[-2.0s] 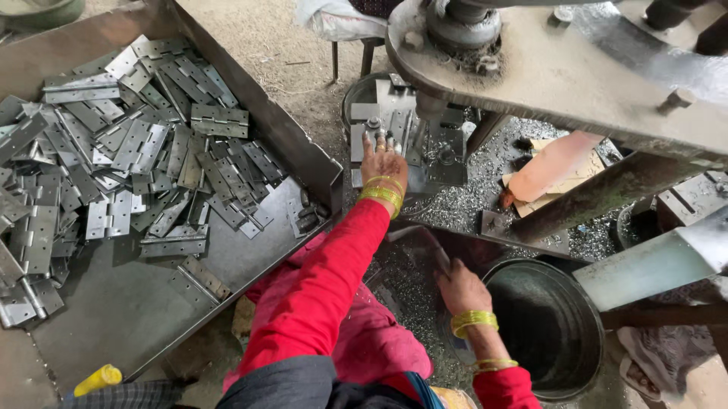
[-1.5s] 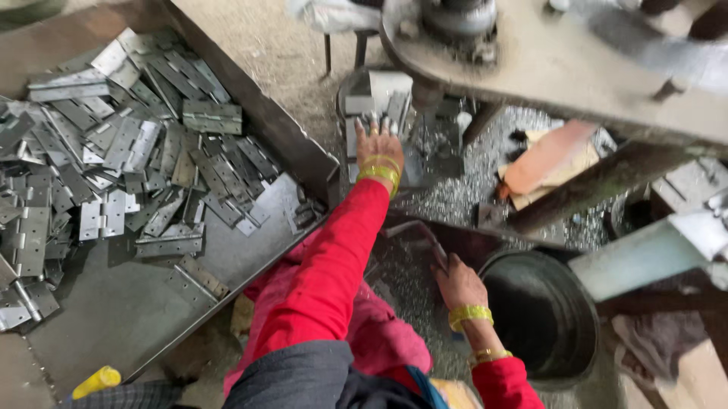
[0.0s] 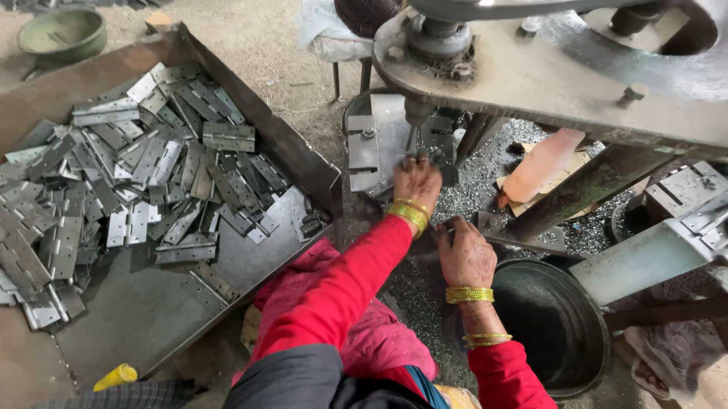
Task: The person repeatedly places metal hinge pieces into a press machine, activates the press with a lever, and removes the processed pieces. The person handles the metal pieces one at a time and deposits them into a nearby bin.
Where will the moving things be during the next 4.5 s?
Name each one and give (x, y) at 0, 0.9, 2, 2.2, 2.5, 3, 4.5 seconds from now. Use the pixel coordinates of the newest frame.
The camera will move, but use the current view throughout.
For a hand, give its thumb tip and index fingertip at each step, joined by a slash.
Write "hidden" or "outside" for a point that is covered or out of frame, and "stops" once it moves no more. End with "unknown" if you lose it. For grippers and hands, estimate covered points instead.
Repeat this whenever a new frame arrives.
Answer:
bent metal press lever: (437, 231) (431, 230) (436, 249) (436, 244) (436, 256) (438, 248) (436, 259)
steel butt hinge: (412, 162) (397, 165) (397, 167) (399, 165) (397, 168) (398, 155) (401, 139)
left hand: (427, 170)/(430, 154) (400, 178)/(391, 160) (402, 192)/(397, 175) (398, 190)/(395, 172) (402, 191)/(397, 174) (403, 181)/(394, 164) (397, 168)/(390, 149)
right hand: (440, 228)/(450, 229) (438, 237)/(451, 236) (437, 267)/(454, 267) (437, 264)/(455, 265) (434, 274)/(450, 275) stops

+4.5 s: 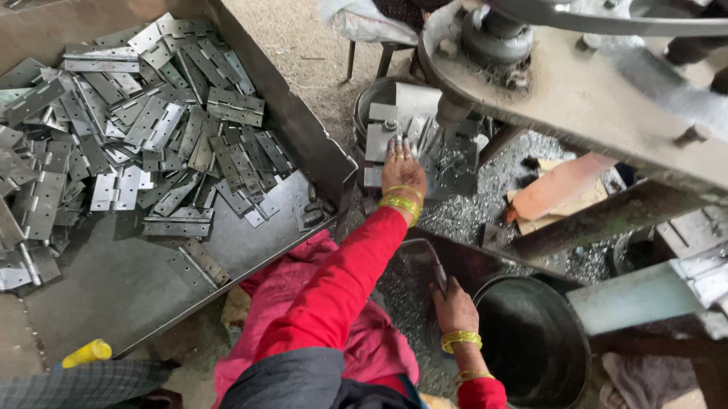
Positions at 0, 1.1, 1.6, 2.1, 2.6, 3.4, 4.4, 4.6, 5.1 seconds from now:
bent metal press lever: (437, 265) (438, 257) (456, 237) (463, 211) (454, 210) (439, 222) (442, 246) (442, 246) (447, 241)
steel butt hinge: (421, 136) (420, 124) stops
steel butt hinge: (177, 224) (177, 224) (177, 224) (177, 224) (173, 211) (208, 209) (419, 184) stops
steel butt hinge: (248, 202) (248, 202) (248, 202) (253, 201) (262, 228) stops
left hand: (411, 165)/(405, 144) (418, 160)/(417, 157) (341, 211)/(347, 193) (278, 204)/(269, 196) (232, 224)/(192, 207) (231, 219)/(225, 211) (419, 207)/(414, 193) (422, 186)/(411, 172) (420, 214)/(416, 182)
right hand: (433, 280)/(449, 281) (436, 280)/(453, 280) (465, 261)/(478, 249) (490, 219)/(497, 224) (479, 216)/(491, 216) (448, 229)/(462, 235) (436, 265)/(460, 252) (437, 268)/(460, 255) (440, 256)/(467, 250)

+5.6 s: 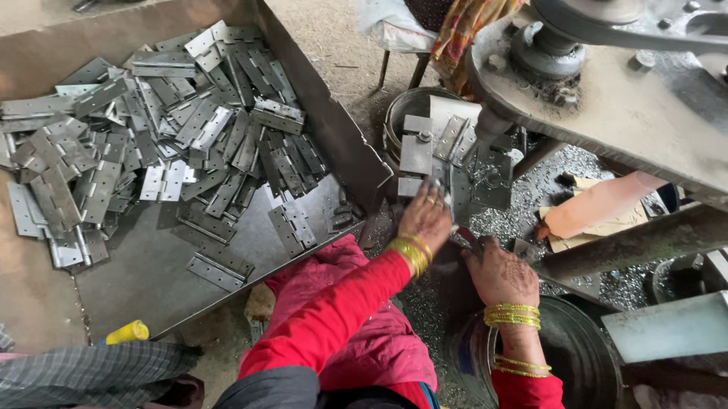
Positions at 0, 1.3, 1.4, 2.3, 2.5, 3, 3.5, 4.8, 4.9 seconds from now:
bent metal press lever: (469, 239) (471, 265) (475, 260) (467, 268) (471, 252) (468, 257) (468, 270) stops
steel butt hinge: (449, 189) (452, 171) (449, 167) (449, 166) (448, 164) (450, 164) (450, 163) (453, 152) (455, 149)
left hand: (445, 217)/(443, 198) (444, 199)/(440, 185) (443, 195)/(437, 179) (442, 195)/(436, 176) (443, 185)/(435, 171) (441, 197)/(432, 191) (442, 192)/(439, 178) (444, 179)/(438, 161) (443, 179)/(438, 160)
right hand: (465, 252)/(487, 248) (468, 283)/(482, 285) (471, 277)/(487, 280) (464, 287)/(479, 289) (470, 270)/(491, 274) (464, 278)/(484, 279) (464, 287)/(482, 287) (462, 290)/(475, 294) (461, 290)/(474, 295)

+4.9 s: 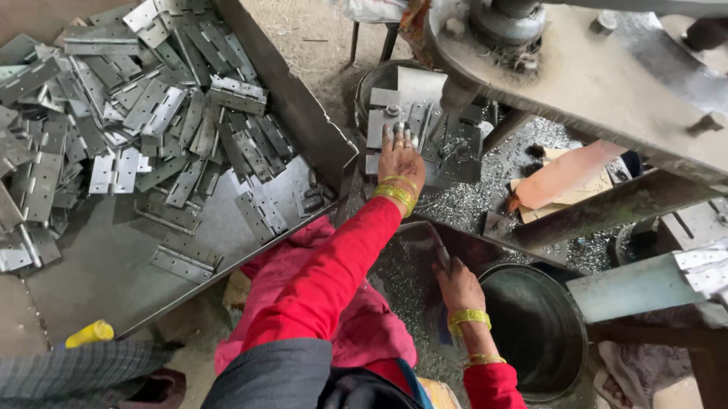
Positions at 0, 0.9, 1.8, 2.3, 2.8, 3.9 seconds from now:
right hand: (436, 265)/(450, 269) (442, 254)/(460, 255) (442, 257)/(459, 256) (439, 261)/(453, 264) (439, 261)/(453, 264) (434, 271)/(447, 272)

